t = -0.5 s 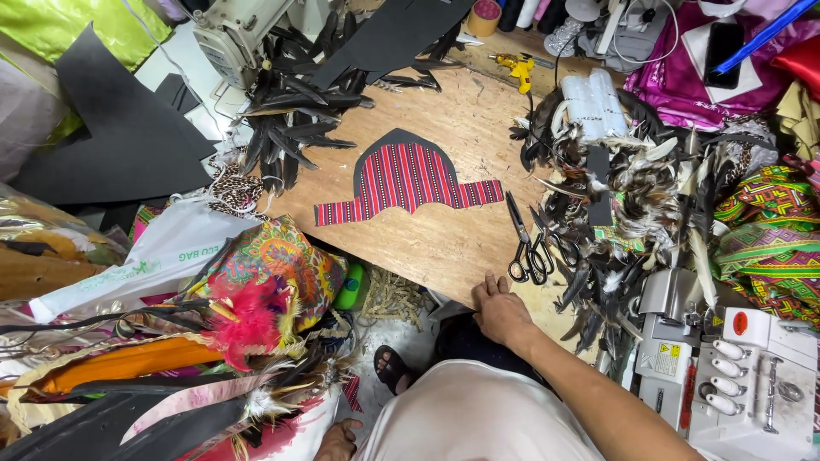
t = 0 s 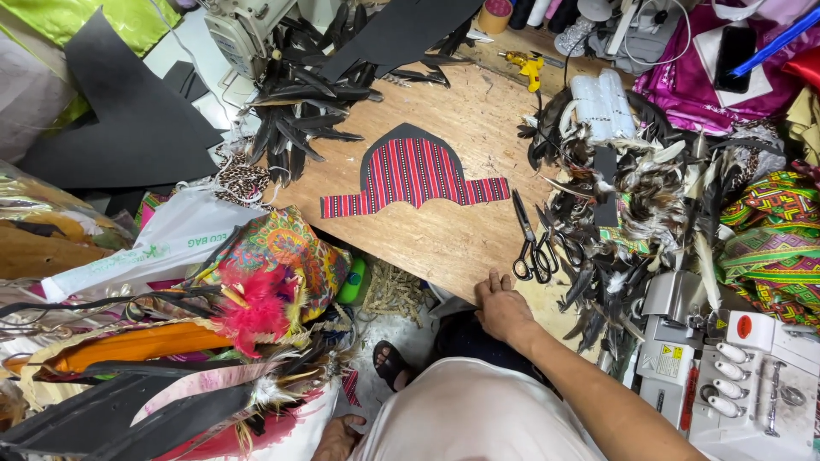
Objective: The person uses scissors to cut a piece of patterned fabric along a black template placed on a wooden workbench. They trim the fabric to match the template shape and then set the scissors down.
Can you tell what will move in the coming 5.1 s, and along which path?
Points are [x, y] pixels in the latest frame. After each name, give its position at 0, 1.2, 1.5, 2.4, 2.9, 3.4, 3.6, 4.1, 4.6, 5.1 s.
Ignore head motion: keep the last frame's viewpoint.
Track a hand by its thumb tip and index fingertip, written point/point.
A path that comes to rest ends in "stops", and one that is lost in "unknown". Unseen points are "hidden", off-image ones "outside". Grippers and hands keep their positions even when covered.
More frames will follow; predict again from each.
large black scissors: [528, 238] [528, 238] [528, 238] [528, 238] [528, 238] [528, 238] [528, 238] [528, 238] [531, 235] [574, 235]
left hand: [359, 440]/[367, 422] [360, 436]/[367, 419] [347, 439]/[360, 413] [339, 435]/[355, 406] [347, 447]/[360, 418] [348, 443]/[360, 429] [357, 440]/[364, 419] [359, 436]/[369, 429] [386, 339]/[386, 352] [390, 211]/[365, 190]
right hand: [477, 312]/[483, 285] [480, 314]/[483, 286] [480, 314]/[484, 287] [478, 315]/[484, 286] [479, 315]/[485, 285] [480, 316]/[485, 286] [480, 316]/[486, 286] [482, 307]/[485, 285] [529, 238]/[537, 230] [574, 249]/[584, 251]

